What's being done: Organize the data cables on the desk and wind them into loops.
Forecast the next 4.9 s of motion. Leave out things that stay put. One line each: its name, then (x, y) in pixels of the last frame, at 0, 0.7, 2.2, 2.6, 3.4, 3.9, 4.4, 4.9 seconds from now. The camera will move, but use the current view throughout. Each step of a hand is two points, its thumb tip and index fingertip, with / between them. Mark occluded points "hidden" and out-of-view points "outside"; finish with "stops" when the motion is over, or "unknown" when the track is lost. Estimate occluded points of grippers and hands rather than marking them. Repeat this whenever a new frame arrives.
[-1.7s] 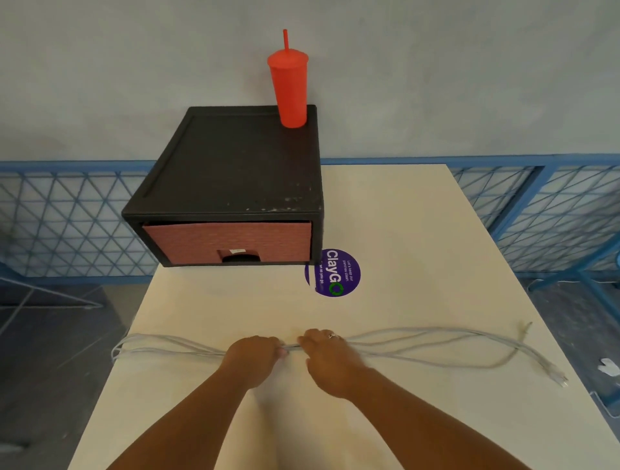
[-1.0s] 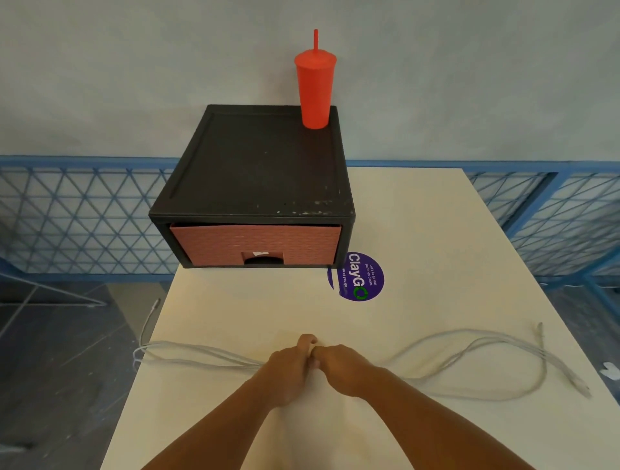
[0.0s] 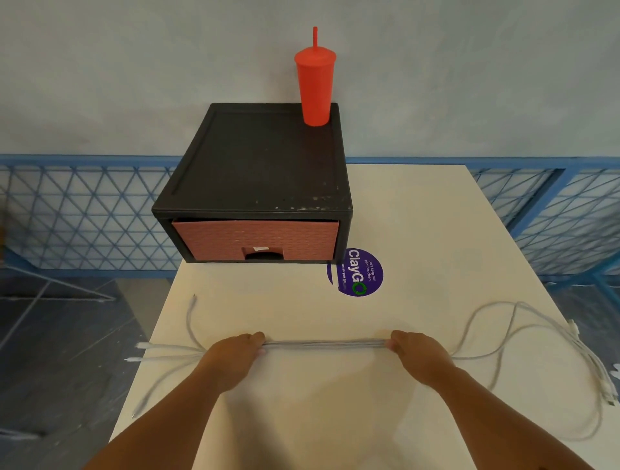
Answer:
bundle of light grey data cables: (349, 344) (348, 341) (402, 331) (409, 320) (389, 336) (284, 298) (268, 321) (297, 296)
left hand: (262, 344)/(261, 339) (231, 348)/(214, 351) (255, 343)/(250, 358) (261, 315)/(257, 330) (265, 262)/(278, 276) (208, 218)/(239, 206) (254, 224)/(263, 209) (292, 283)/(304, 299)
right hand: (390, 337)/(396, 347) (384, 335)/(389, 345) (461, 325)/(460, 339) (453, 327)/(447, 312) (301, 290)/(304, 295) (291, 314)/(299, 318) (279, 339)/(280, 336) (310, 279)/(316, 289)

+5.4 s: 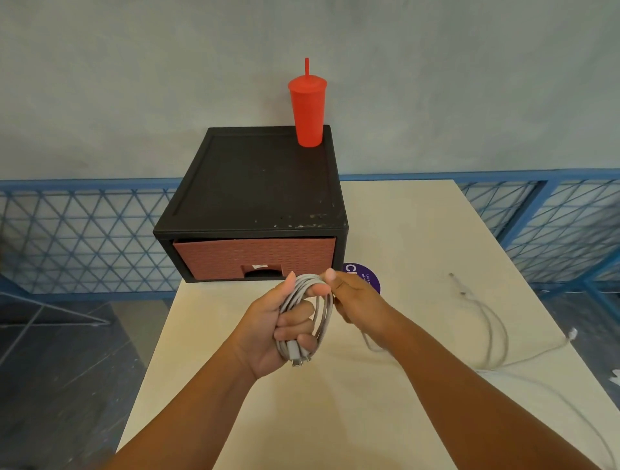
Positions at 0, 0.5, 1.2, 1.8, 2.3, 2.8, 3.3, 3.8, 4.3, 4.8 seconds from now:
bundle of light grey data cables: (308, 318) (309, 315) (315, 304) (312, 322) (311, 305) (294, 290) (282, 286) (320, 315) (323, 338) (323, 320)
left hand: (298, 271)/(332, 289) (314, 282)/(328, 291) (310, 303)/(316, 298) (296, 309)/(306, 309) (296, 276)/(326, 275) (282, 266)/(301, 257) (304, 274)/(305, 287) (350, 301)/(349, 314) (335, 314)/(345, 327) (319, 279)/(331, 303)
right hand: (321, 267)/(312, 292) (322, 277)/(308, 294) (327, 272)/(325, 288) (314, 284)/(319, 303) (331, 273)/(324, 293) (318, 372)/(317, 360) (313, 363)/(308, 352) (328, 334)/(327, 330) (326, 301)/(338, 305) (332, 287)/(330, 298)

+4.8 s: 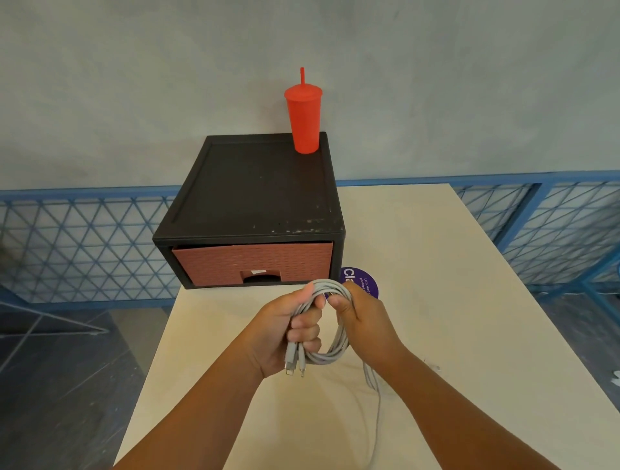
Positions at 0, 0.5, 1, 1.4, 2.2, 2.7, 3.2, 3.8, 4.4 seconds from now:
bundle of light grey data cables: (320, 323) (319, 326) (296, 298) (280, 275) (291, 288) (320, 341) (329, 328) (326, 326) (334, 318)
left hand: (315, 282)/(327, 306) (315, 287)/(321, 307) (279, 265)/(302, 273) (249, 239)/(285, 238) (322, 292)/(322, 286) (337, 314)/(327, 324) (326, 325)/(328, 322) (326, 304)/(317, 318) (325, 286)/(325, 300)
right hand: (328, 290)/(327, 301) (324, 290)/(324, 301) (349, 286)/(360, 317) (322, 329)/(332, 345) (304, 338)/(307, 322) (314, 308)/(307, 288) (331, 278)/(338, 298) (344, 282)/(330, 288) (342, 261)/(335, 271)

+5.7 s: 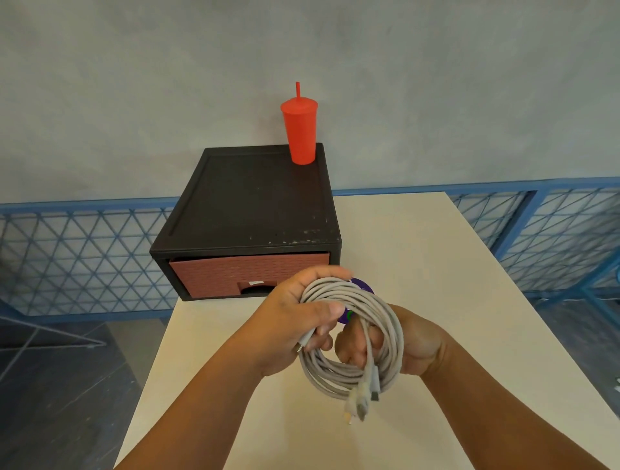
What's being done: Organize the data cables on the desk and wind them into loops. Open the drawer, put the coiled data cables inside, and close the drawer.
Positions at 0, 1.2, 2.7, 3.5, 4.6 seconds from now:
bundle of light grey data cables: (350, 338) (316, 330) (358, 361) (393, 348) (389, 348)
left hand: (348, 306)/(357, 276) (315, 301)/(304, 278) (350, 343)/(350, 342) (374, 339)/(369, 348) (286, 283)/(277, 272)
right hand: (353, 328)/(340, 340) (347, 330)/(354, 293) (367, 348)/(359, 335) (405, 337)/(406, 332) (340, 288)/(337, 287)

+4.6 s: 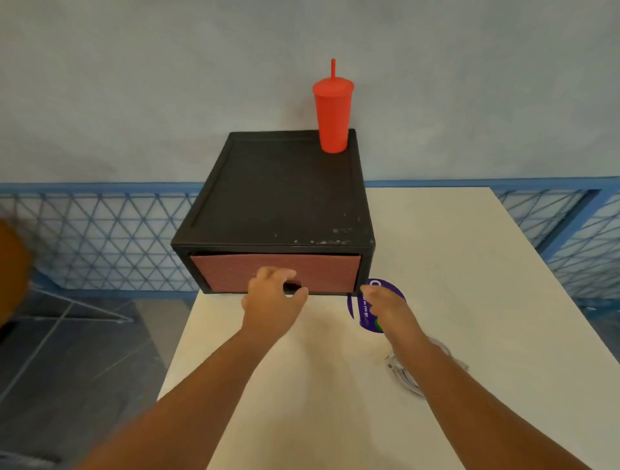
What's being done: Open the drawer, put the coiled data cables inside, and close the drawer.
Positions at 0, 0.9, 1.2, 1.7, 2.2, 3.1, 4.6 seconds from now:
reddish-brown plastic drawer: (277, 271) (277, 271) (268, 269) (256, 301) (251, 339) (237, 397) (237, 397)
left hand: (304, 285)/(295, 271) (242, 241)/(258, 226) (240, 241)/(257, 225) (242, 237)/(255, 222) (241, 239)/(252, 223) (245, 252)/(252, 225) (403, 348)/(400, 349)
right hand: (364, 293)/(360, 291) (276, 264)/(278, 276) (275, 263)/(271, 269) (265, 304)/(259, 309) (259, 354)/(254, 352) (304, 442)/(291, 445) (444, 359)/(437, 341)

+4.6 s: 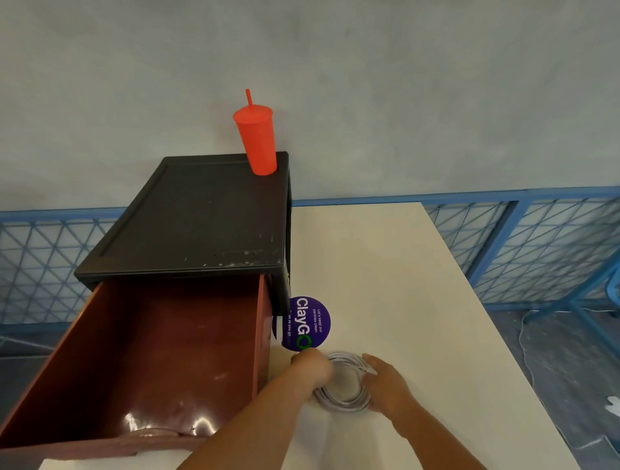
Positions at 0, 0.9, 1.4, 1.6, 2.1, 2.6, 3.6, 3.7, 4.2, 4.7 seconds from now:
bundle of light grey data cables: (342, 381) (183, 327) (170, 358) (178, 362) (187, 357) (174, 287) (174, 287) (174, 287) hidden hidden
reddish-brown plastic drawer: (111, 446) (111, 446) (111, 446) (111, 446) (111, 446) (118, 450) (170, 325) (174, 317) (187, 294) (189, 294)
left hand: (319, 369)/(322, 371) (170, 315)/(172, 320) (149, 355)/(154, 358) (156, 356)/(163, 361) (166, 354)/(169, 331) (122, 450)/(159, 358) (170, 311)/(151, 257) (167, 305)/(153, 256) (148, 311)/(155, 280) (158, 291)/(162, 261)
right hand: (363, 377)/(360, 359) (205, 311)/(212, 290) (185, 350)/(188, 335) (194, 352)/(196, 340) (206, 346)/(216, 325) (211, 283)/(223, 253) (207, 316)/(222, 259) (211, 304)/(222, 257) (241, 331)/(243, 288) (227, 295)/(230, 263)

